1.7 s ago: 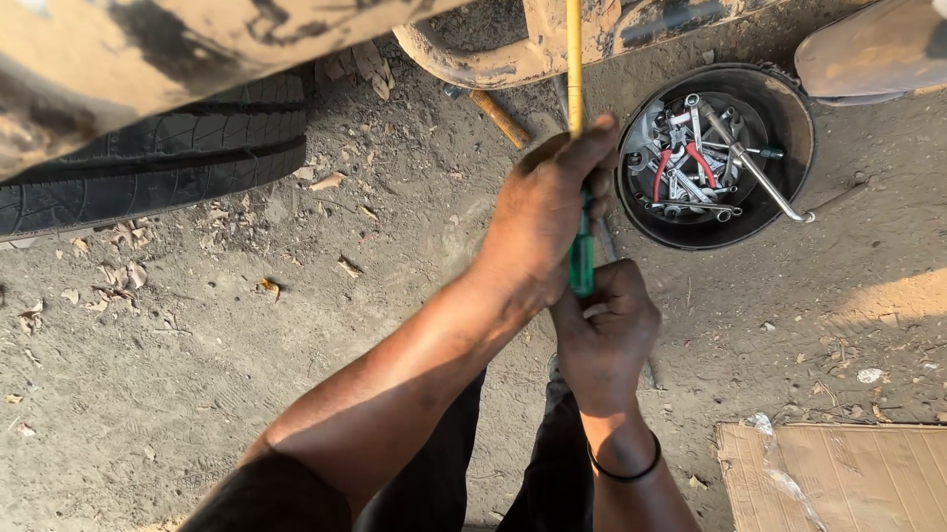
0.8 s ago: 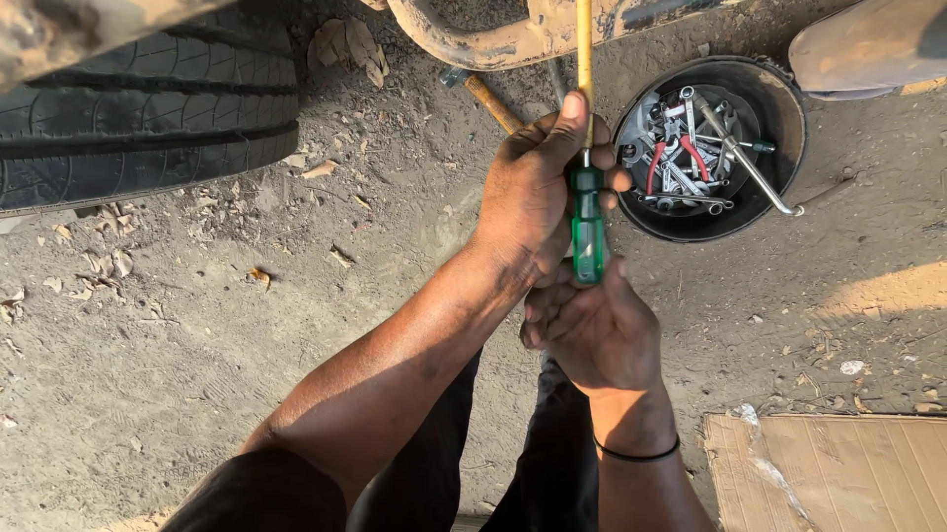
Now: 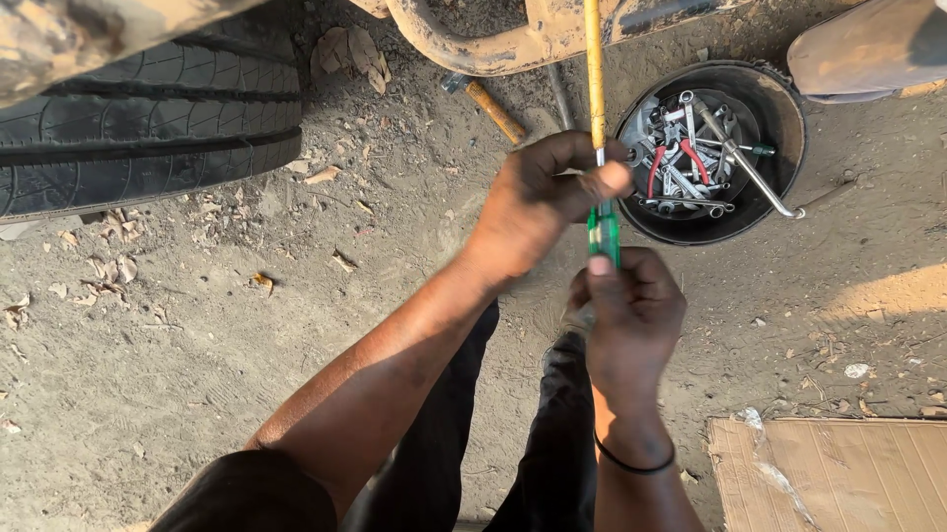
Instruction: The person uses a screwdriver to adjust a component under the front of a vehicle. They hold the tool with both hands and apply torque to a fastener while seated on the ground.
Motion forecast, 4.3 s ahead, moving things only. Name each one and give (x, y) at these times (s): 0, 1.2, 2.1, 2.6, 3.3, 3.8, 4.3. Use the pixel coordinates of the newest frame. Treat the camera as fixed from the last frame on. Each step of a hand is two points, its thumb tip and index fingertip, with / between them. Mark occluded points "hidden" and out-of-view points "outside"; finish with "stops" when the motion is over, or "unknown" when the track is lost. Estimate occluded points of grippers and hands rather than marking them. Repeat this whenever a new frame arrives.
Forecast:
left hand: (626, 181)/(623, 173) (599, 184)/(635, 164) (626, 180)/(620, 175) (629, 190)/(619, 180) (586, 181)/(617, 163) stops
right hand: (597, 254)/(594, 260) (662, 255)/(592, 273) (608, 245)/(624, 246) (607, 238)/(622, 242) (624, 246)/(580, 260) (628, 248)/(580, 256) (648, 249)/(602, 251)

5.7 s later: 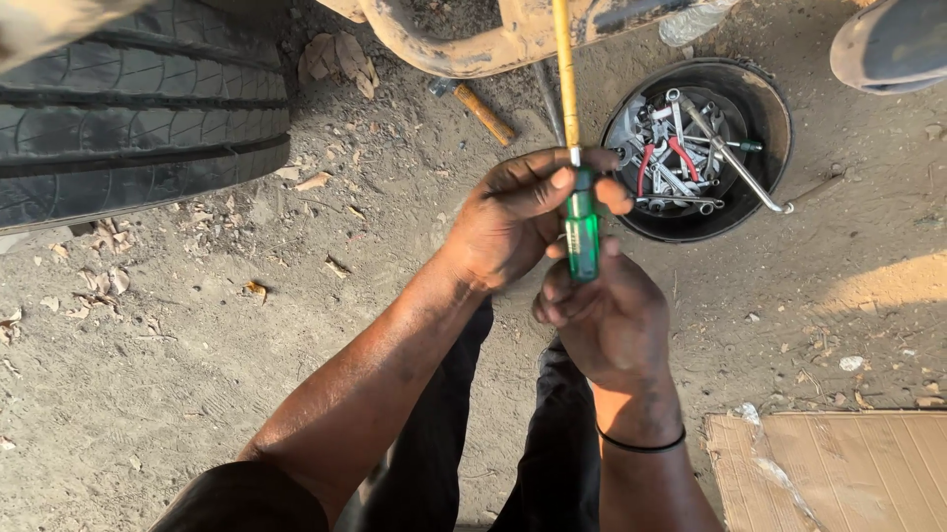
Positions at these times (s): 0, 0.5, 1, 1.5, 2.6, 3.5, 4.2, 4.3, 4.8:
long screwdriver with green handle and yellow shaft: (571, 118) (575, 116) (592, 125) (726, 91) (644, 215) (640, 199) (628, 206) (630, 209) (617, 197)
left hand: (561, 174)/(599, 161) (555, 170)/(575, 161) (579, 196)/(589, 178) (620, 232)/(615, 197) unknown
right hand: (613, 244)/(561, 255) (583, 235)/(563, 247) (574, 240)/(565, 233) (594, 239)/(593, 239) (645, 222)/(655, 226) (636, 220)/(652, 218) (649, 207)/(661, 210) (650, 210)/(661, 213) (653, 249)/(655, 248)

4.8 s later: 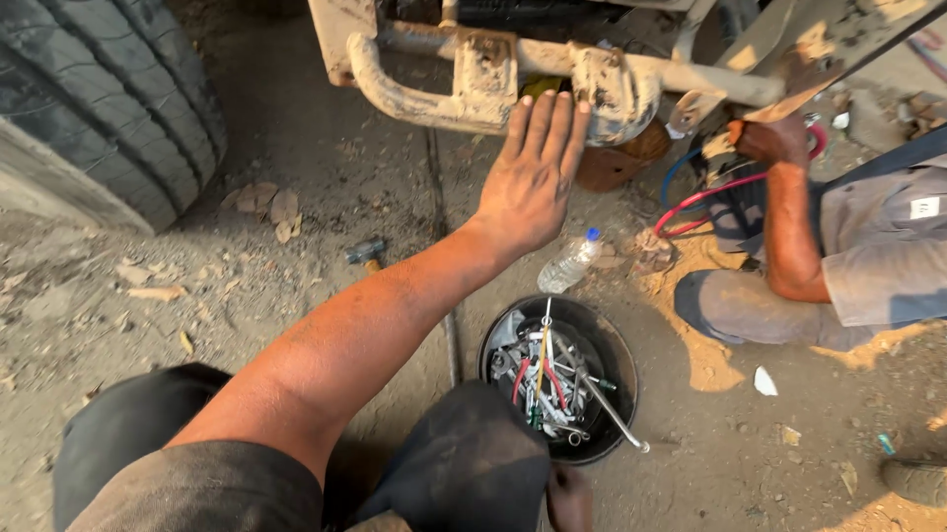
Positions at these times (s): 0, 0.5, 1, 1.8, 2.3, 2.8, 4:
dark blue smartphone: hidden hidden hidden hidden hidden outside (395, 270)
left hand: (552, 175)/(580, 102) (459, 455)/(497, 443) (460, 481)/(501, 474) (489, 484)/(491, 478) (458, 441)/(483, 421) (496, 395)/(493, 380) (339, 217)/(427, 236)
right hand: (547, 468)/(546, 472) outside/(516, 526) outside/(497, 520) (516, 520)/(495, 515) outside outside/(668, 531) (423, 311)/(449, 264)

